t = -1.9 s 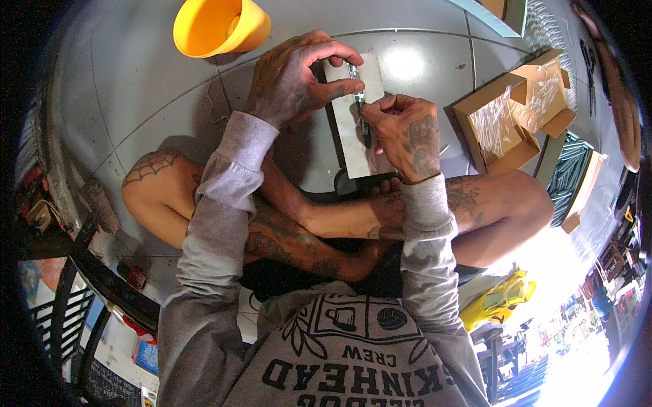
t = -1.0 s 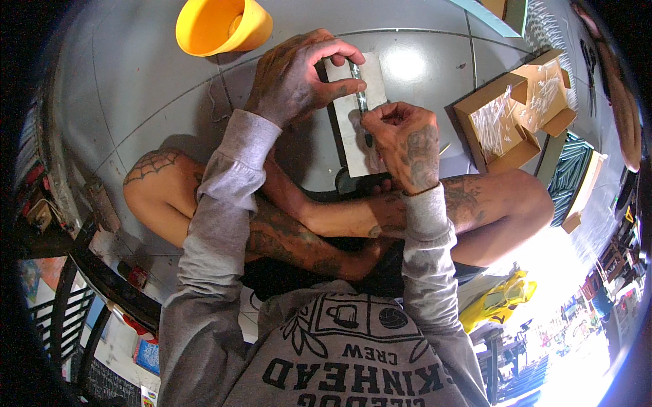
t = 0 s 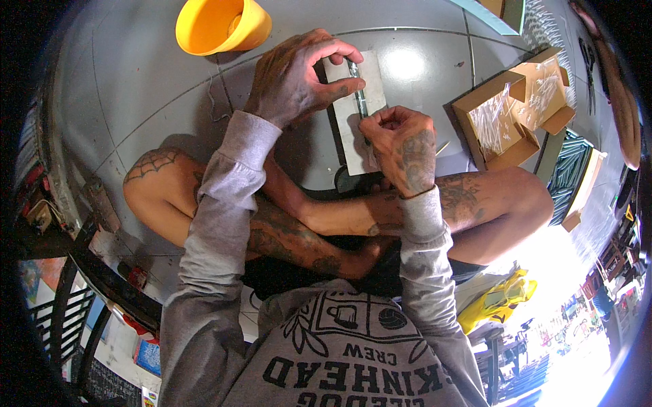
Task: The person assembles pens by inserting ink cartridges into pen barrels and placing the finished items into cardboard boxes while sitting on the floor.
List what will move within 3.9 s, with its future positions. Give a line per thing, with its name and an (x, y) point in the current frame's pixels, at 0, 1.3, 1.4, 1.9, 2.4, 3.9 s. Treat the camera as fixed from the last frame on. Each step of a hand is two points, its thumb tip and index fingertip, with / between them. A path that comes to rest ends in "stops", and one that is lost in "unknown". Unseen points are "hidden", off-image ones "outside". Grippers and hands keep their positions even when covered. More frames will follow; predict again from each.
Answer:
left hand: (363, 91)/(353, 60) (361, 96)/(347, 78) stops
right hand: (363, 120)/(371, 128) (360, 125)/(376, 131) (360, 124)/(376, 132) (365, 121)/(378, 127) (368, 125)/(377, 126) (370, 104)/(376, 112)

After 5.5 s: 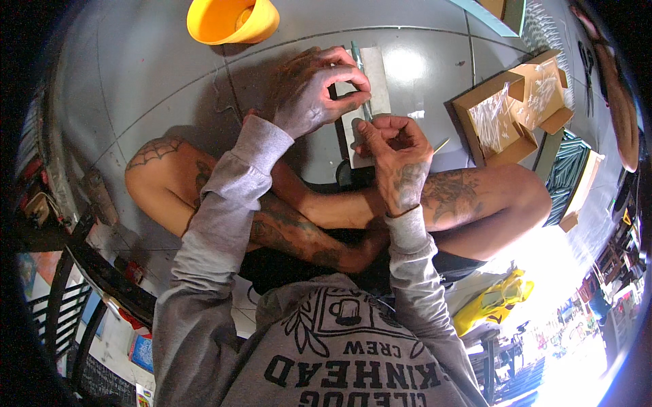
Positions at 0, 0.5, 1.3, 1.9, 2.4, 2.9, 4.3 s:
right hand: (363, 123)/(374, 127) (364, 134)/(374, 136) (366, 136)/(376, 140) (369, 140)/(378, 142) (372, 141)/(381, 145) stops

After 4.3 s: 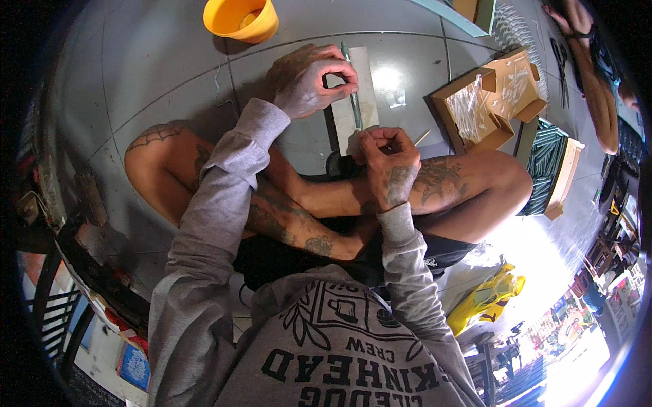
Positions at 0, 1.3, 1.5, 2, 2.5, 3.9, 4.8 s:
left hand: (358, 92)/(351, 81) (351, 88)/(348, 80) (343, 99)/(345, 89) (348, 107)/(345, 98) (345, 107)/(344, 98) (337, 88)/(351, 81) (339, 89)/(351, 81)

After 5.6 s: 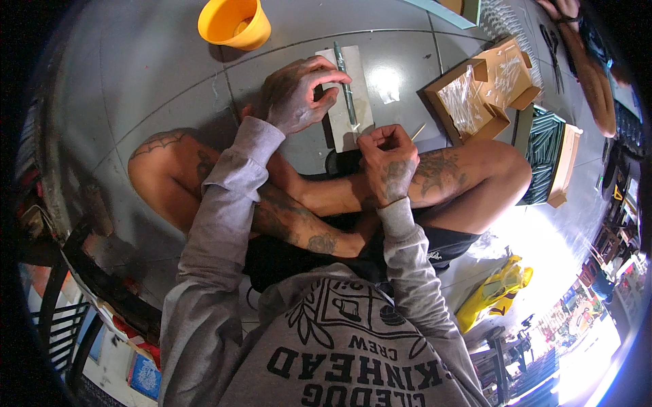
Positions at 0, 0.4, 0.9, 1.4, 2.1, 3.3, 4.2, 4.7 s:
left hand: (335, 90)/(346, 81) (335, 90)/(346, 81) (340, 90)/(348, 83) (341, 89)/(346, 83) (342, 87)/(348, 78) (344, 86)/(351, 77) (351, 88)/(351, 76) (350, 87)/(349, 76)
right hand: (362, 137)/(373, 140) (366, 140)/(376, 142) (376, 151)/(383, 154) (404, 137)/(410, 136) (353, 125)/(367, 112) (354, 120)/(364, 117) (359, 116)/(367, 119) (360, 119)/(366, 119)

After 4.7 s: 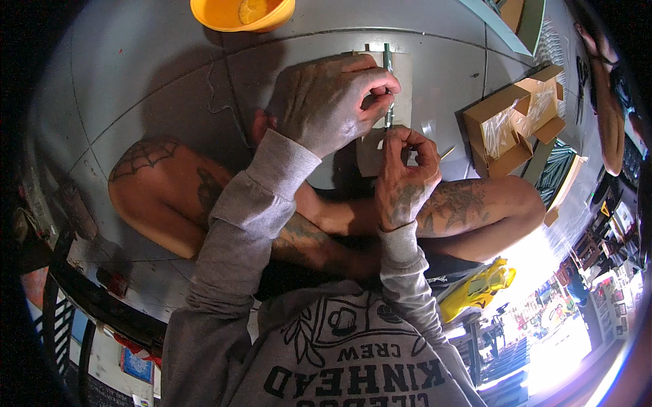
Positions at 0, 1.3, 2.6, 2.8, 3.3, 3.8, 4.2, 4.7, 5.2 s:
teal pen: (389, 90) (389, 90) (388, 89) (388, 90) (388, 90) (388, 90) (388, 93) (384, 91) (371, 85)
left hand: (390, 101)/(391, 88) (390, 102)/(393, 88) (392, 101)/(393, 87) (393, 101)/(395, 88) (391, 102)/(395, 89) (390, 102)/(394, 89) (388, 97)/(391, 87) (384, 91)/(385, 85) (395, 73)/(357, 42)
right hand: (392, 136)/(397, 136) (394, 135)/(398, 138) (396, 135)/(398, 138) (397, 135)/(399, 140) (393, 134)/(398, 140) (401, 136)/(407, 142) (388, 107)/(403, 121) (381, 129)/(404, 118) (373, 125)/(400, 108)

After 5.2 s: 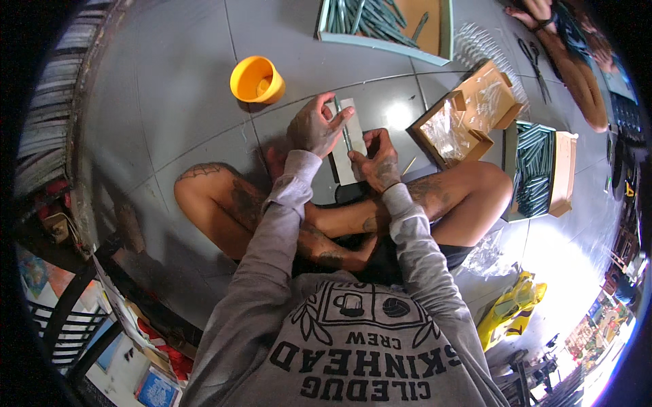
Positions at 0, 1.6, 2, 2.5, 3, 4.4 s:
teal pen: (343, 126) (448, 324) (441, 347) outside outside outside
left hand: (353, 114)/(331, 100) (445, 382)/(477, 308) outside/(469, 344) outside/(459, 396) outside outside
right hand: (352, 154)/(367, 138) (386, 338)/(413, 305) (383, 347)/(411, 329) outside/(518, 393) outside/(493, 400) outside

